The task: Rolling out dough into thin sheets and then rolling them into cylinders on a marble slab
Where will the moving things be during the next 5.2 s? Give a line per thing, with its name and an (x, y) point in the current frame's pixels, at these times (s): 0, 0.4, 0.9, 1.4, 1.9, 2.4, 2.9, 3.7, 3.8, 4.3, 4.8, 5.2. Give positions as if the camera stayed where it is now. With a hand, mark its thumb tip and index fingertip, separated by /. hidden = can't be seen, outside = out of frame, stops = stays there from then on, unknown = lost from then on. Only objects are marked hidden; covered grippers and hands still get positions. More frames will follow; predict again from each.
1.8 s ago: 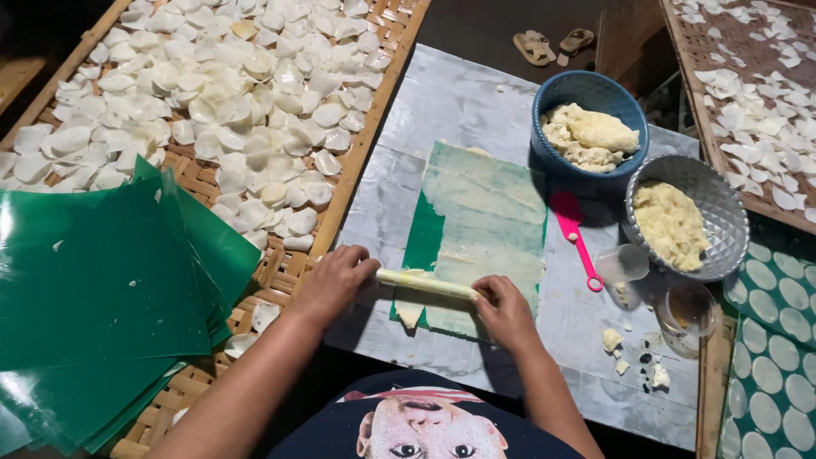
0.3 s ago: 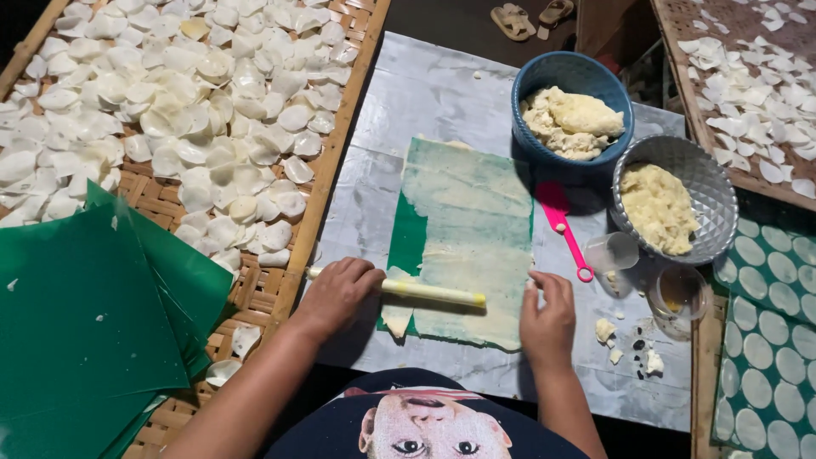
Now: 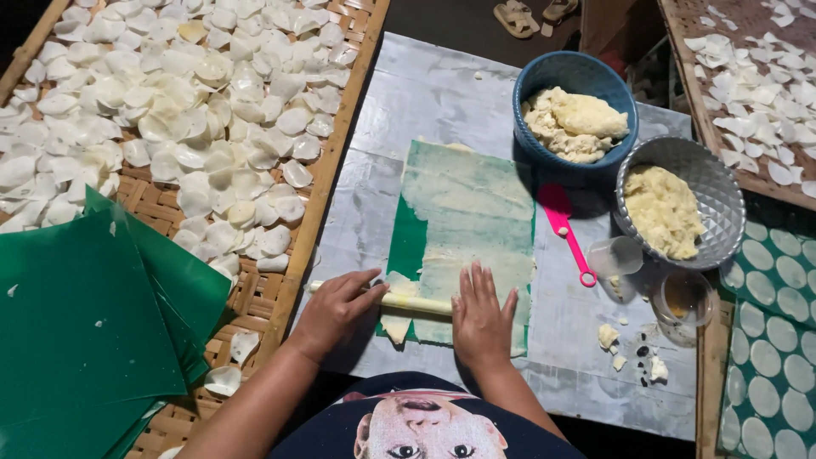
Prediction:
pale yellow rolling pin: (398, 301) (403, 280) (403, 298) (401, 298) (403, 294) (402, 306) (402, 322) (408, 269) (410, 265) (409, 288) (408, 286) (412, 261)
left hand: (377, 302)/(387, 286) (392, 249)/(384, 218) (384, 282)/(376, 246) (378, 268)/(363, 230) (381, 265)/(370, 231) (382, 286)/(372, 254) (361, 329)/(372, 304) (383, 245)/(381, 216) (384, 235)/(381, 204) (384, 277)/(376, 242) (384, 278)/(380, 241) (390, 229)/(381, 197)
right hand: (455, 298)/(462, 270) (465, 267)/(471, 231) (461, 294)/(466, 258) (449, 264)/(458, 226) (445, 262)/(459, 224) (439, 281)/(450, 243) (445, 346)/(438, 318) (446, 250)/(458, 220) (447, 240)/(459, 209) (443, 285)/(457, 251) (439, 288)/(456, 252) (441, 237)/(459, 204)

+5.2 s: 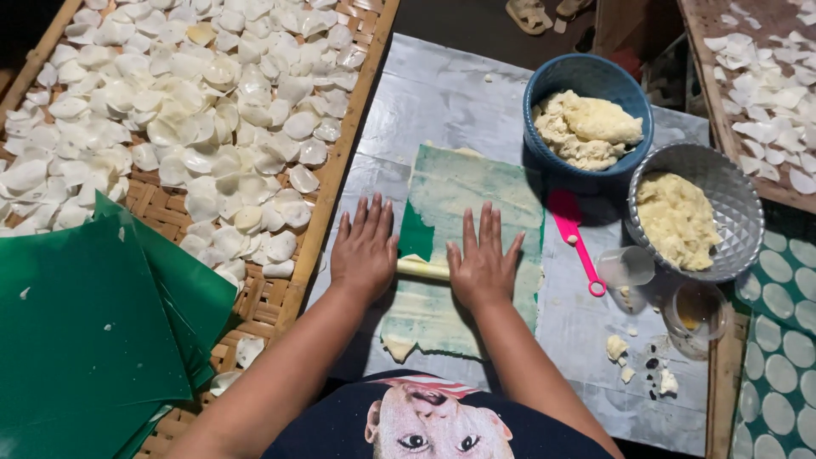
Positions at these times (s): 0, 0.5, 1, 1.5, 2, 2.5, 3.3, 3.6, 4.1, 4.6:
pale yellow rolling pin: (420, 268) (424, 270) (422, 300) (417, 319) (414, 359) (438, 290) (432, 254) (420, 276) (436, 249) (429, 281)
left hand: (398, 236)/(389, 204) (402, 244)/(397, 215) (403, 273)/(393, 241) (396, 297)/(390, 258) (367, 365)/(379, 338) (388, 288)/(402, 268) (408, 218)/(399, 188) (397, 259)/(390, 226) (415, 207)/(405, 179) (412, 274)/(407, 236)
right hand: (449, 244)/(468, 211) (450, 251)/(470, 223) (472, 258)/(485, 233) (449, 293)/(464, 257) (455, 382)/(448, 353) (475, 311)/(468, 285) (463, 233)/(477, 204) (452, 277)/(471, 244) (467, 219)/(487, 190) (463, 287)/(490, 253)

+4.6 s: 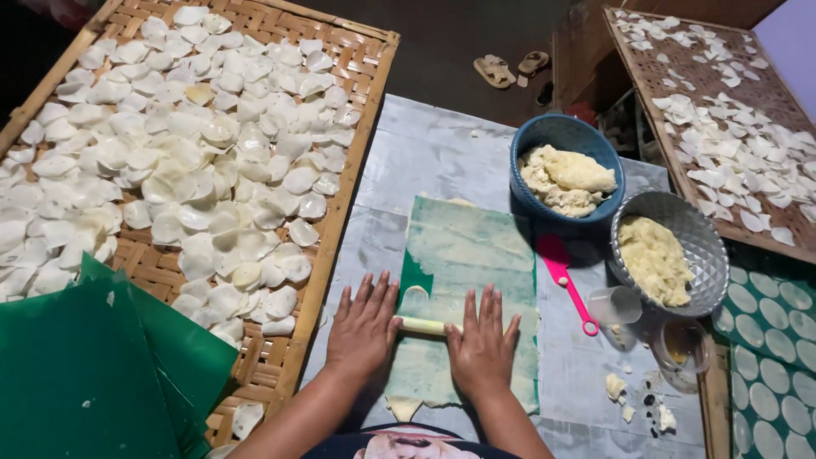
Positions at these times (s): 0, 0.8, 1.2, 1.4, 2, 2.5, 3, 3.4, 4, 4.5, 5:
pale yellow rolling pin: (416, 325) (420, 327) (421, 325) (421, 323) (422, 321) (424, 321) (421, 317) (426, 292) (430, 271) (414, 297) (410, 303)
small lump of dough: hidden hidden hidden hidden (578, 169) (414, 282) (423, 273) stops
left hand: (399, 320)/(391, 281) (399, 324)/(394, 286) (402, 326)/(399, 287) (405, 325)/(398, 287) (403, 323)/(398, 285) (403, 326)/(407, 303) (396, 323)/(401, 305) (412, 294)/(415, 276) (411, 248)/(417, 223) (399, 297)/(393, 264) (394, 314)/(385, 278)
right hand: (450, 328)/(474, 292) (502, 269)/(500, 257) (549, 198)/(559, 183) (542, 197)/(550, 193) (589, 160)/(582, 160) (419, 292)/(420, 290) (455, 330)/(450, 312) (450, 304)/(446, 278) (447, 248)/(460, 222) (439, 288)/(455, 256) (434, 297)/(449, 264)

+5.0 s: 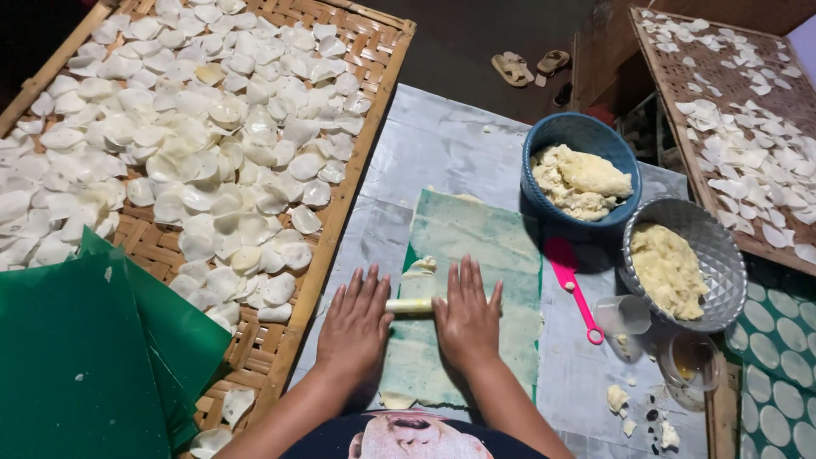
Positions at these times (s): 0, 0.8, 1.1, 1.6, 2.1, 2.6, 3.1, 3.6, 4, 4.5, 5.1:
pale yellow rolling pin: (411, 305) (416, 331) (425, 313) (432, 272) (426, 302) (428, 296) (416, 276) (426, 286) (407, 277) (414, 284) (419, 262)
left hand: (393, 314)/(386, 277) (387, 360)/(387, 314) (405, 315)/(400, 272) (425, 238)/(414, 210) (396, 304)/(400, 288) (399, 323)/(409, 289) (401, 304)/(382, 265) (421, 325)/(417, 281) (394, 308)/(378, 271) (384, 316)/(391, 276) (400, 234)/(386, 207)
right hand: (436, 300)/(453, 267) (438, 368)/(455, 324) (442, 328)/(471, 290) (453, 246)/(472, 217) (457, 321)/(453, 300) (440, 254)/(433, 227) (399, 216)/(390, 182) (433, 236)/(431, 203) (381, 214)/(381, 176) (425, 248)/(427, 215) (440, 236)/(454, 211)

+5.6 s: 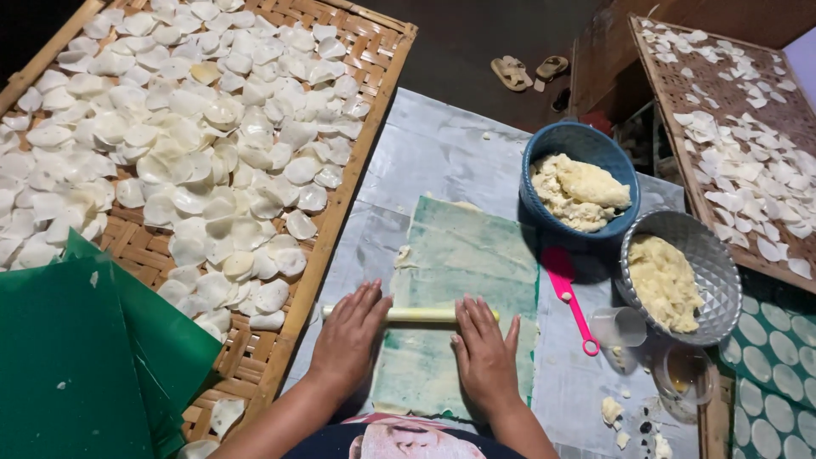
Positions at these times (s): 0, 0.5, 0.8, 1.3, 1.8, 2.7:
pale yellow rolling pin: (411, 315) (422, 276) (423, 257) (421, 288) (417, 298) (407, 354)
left hand: (378, 327)/(390, 295) (398, 271)/(407, 250) (413, 224)/(397, 193) (403, 290)/(395, 250) (396, 260)/(383, 224) (371, 356)/(369, 314)
right hand: (452, 337)/(454, 303) (457, 296)/(456, 268) (448, 244)/(463, 222) (445, 307)/(464, 272) (449, 265)/(465, 238) (440, 375)/(449, 335)

